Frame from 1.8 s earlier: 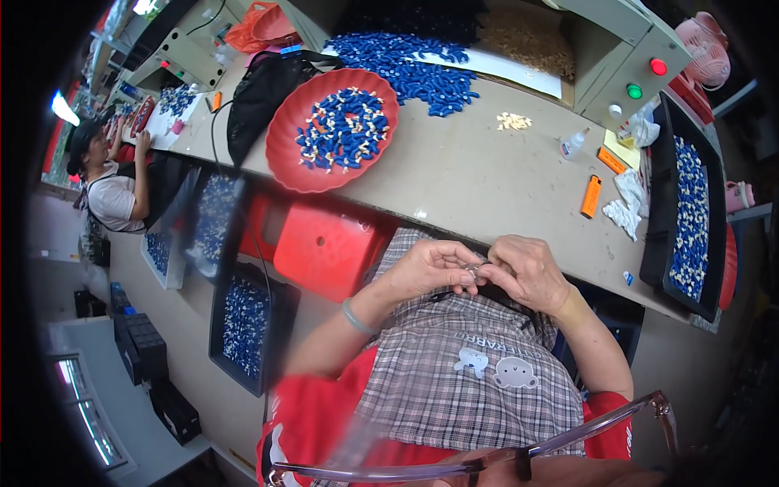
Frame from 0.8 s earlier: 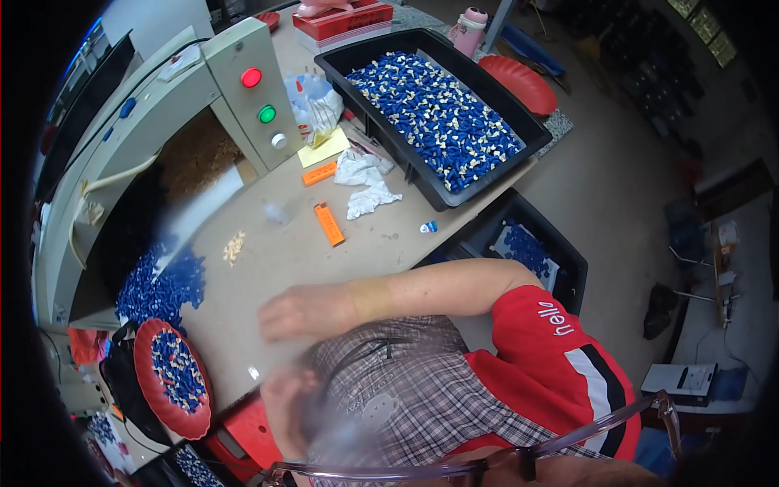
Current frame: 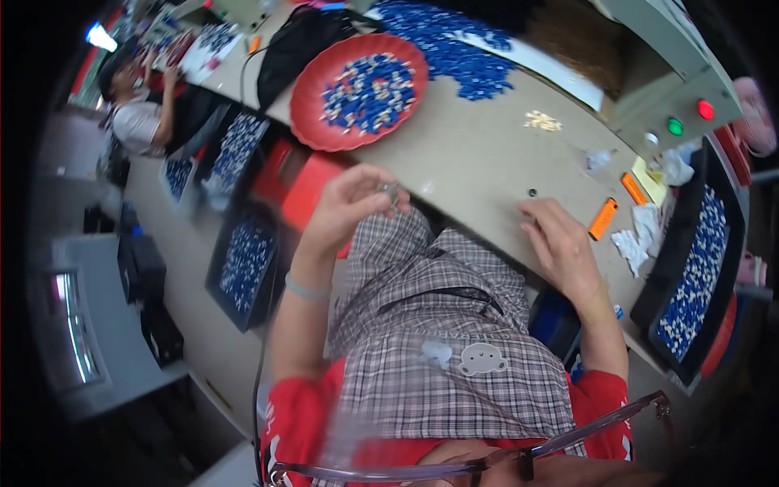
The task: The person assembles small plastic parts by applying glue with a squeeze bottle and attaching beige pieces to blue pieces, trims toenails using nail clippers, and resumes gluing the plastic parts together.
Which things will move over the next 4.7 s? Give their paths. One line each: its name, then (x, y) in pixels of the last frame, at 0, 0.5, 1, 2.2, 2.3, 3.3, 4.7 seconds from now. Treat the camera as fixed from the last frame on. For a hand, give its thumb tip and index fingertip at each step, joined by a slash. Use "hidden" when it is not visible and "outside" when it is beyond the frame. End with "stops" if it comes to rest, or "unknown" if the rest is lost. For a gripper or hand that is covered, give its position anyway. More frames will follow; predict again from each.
metal nail clippers: (389, 190) (343, 175) (364, 161) (235, 212) (228, 221) (301, 197) (308, 199)
left hand: (387, 198)/(392, 180) (347, 185)/(348, 159) (362, 172)/(359, 138) (231, 233)/(226, 206) (231, 234)/(226, 210) (294, 197)/(299, 191) (303, 200)/(306, 194)
right hand: (526, 229)/(522, 209) (449, 275)/(444, 267) (447, 257)/(442, 250) (317, 200)/(309, 198) (309, 210)/(301, 206) (339, 191)/(337, 188) (343, 192)/(338, 188)

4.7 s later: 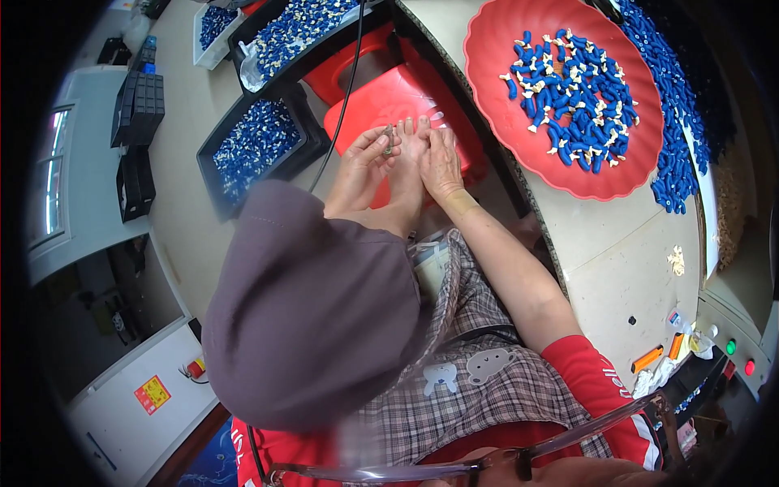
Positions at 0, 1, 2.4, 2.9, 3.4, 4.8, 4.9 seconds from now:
metal nail clippers: (389, 138) (391, 139) (399, 150) (397, 145) (394, 144) (401, 147) (401, 148)
left hand: (382, 137)/(387, 128) (387, 143)/(393, 131) (396, 156)/(399, 141) (397, 152)/(397, 139) (394, 151)/(394, 138) (393, 151)/(399, 144) (393, 152)/(399, 144)
right hand: (430, 145)/(428, 138) (418, 146)/(419, 126) (424, 123)/(423, 128) (434, 143)/(430, 144) (426, 152)/(413, 143) stops

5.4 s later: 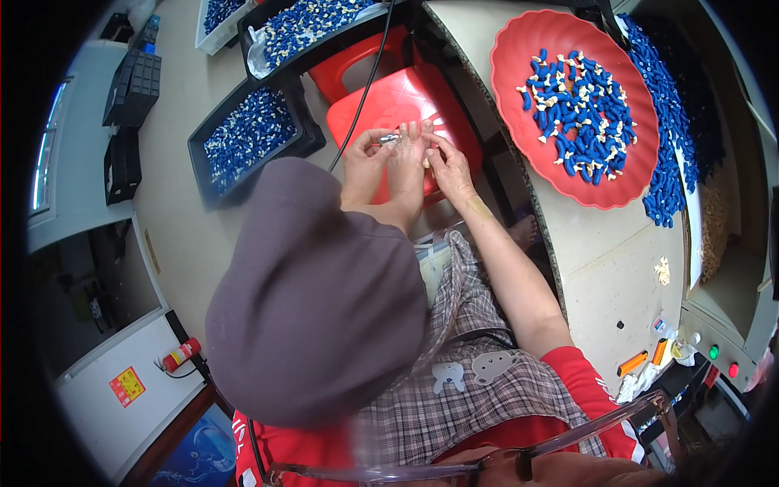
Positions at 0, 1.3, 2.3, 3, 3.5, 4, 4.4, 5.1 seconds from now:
metal nail clippers: (388, 139) (392, 137) (397, 141) (395, 141) (400, 143) (405, 150) (409, 149) (395, 137)
left hand: (390, 143)/(389, 132) (396, 144)/(395, 130) (396, 148)/(397, 136) (395, 149)/(395, 136) (397, 150)/(397, 136) (403, 156)/(404, 143) (402, 153)/(412, 142) (394, 145)/(400, 133)
right hand: (429, 151)/(425, 136) (432, 164)/(432, 126) (428, 166)/(437, 128) (424, 174)/(418, 140) (432, 188)/(429, 146) (429, 181)/(428, 152) (427, 173)/(422, 150) (434, 167)/(429, 147)

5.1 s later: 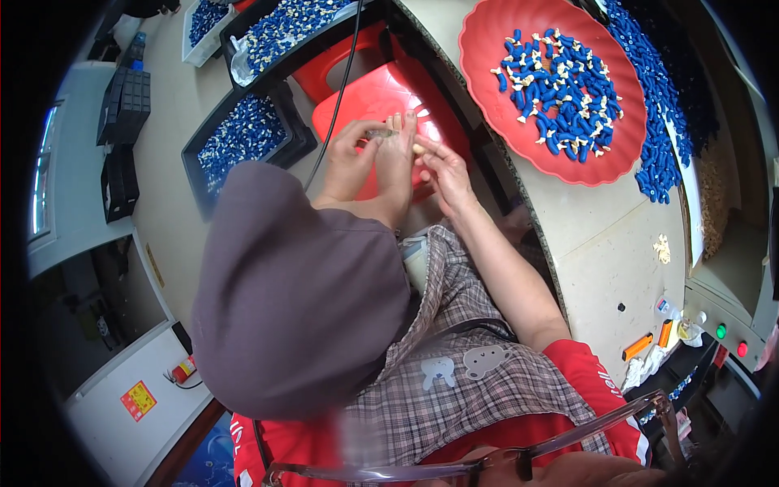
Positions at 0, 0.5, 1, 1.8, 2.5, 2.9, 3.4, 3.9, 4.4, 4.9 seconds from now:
right hand: (423, 160)/(416, 140) (427, 178)/(410, 147) (409, 142)/(411, 117) (409, 139)/(417, 115) (416, 167)/(414, 131) (416, 148)/(415, 116) (416, 152)/(410, 119) (428, 151)/(421, 125) (424, 157)/(418, 126) (415, 148)/(405, 117)

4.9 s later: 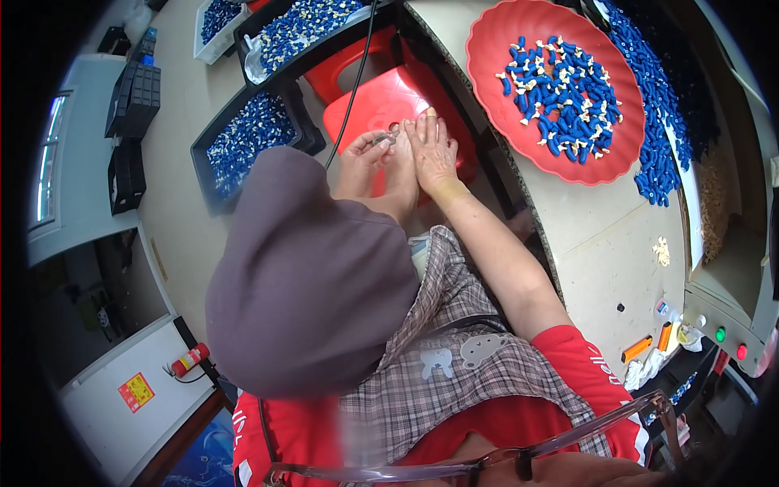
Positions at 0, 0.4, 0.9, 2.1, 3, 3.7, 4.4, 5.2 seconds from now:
metal nail clippers: (386, 138) (384, 137) (386, 138) (388, 138) hidden (429, 66) (466, 237) (511, 228)
left hand: (384, 144)/(384, 132) (384, 143)/(384, 131) (385, 143)/(385, 132) (386, 144)/(388, 133) (436, 57)/(440, 44) (421, 64)/(431, 57) (462, 228)/(473, 222) (508, 231)/(513, 221)
right hand: (419, 149)/(410, 119) (418, 152)/(414, 123) (416, 144)/(414, 117) (415, 180)/(418, 140) (555, 248)/(559, 230) (523, 327)/(514, 328) (530, 270)/(531, 258) (517, 259)/(516, 238)

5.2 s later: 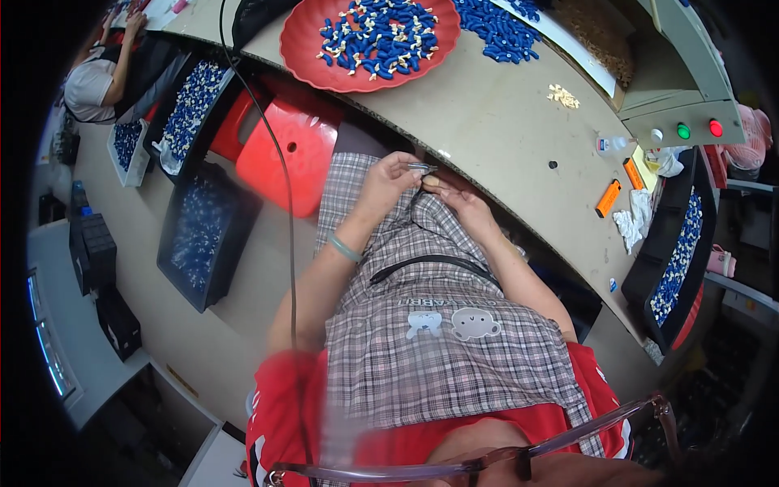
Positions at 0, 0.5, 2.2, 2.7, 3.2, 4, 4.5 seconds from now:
metal nail clippers: (420, 168) (427, 178) (415, 160) (421, 161) (442, 216) (479, 206) (504, 179)
left hand: (418, 172)/(418, 162) (418, 177)/(422, 166) (409, 165)/(410, 153) (417, 168)/(420, 155) (435, 216)/(445, 205) (472, 207)/(485, 198) (499, 183)/(506, 171)

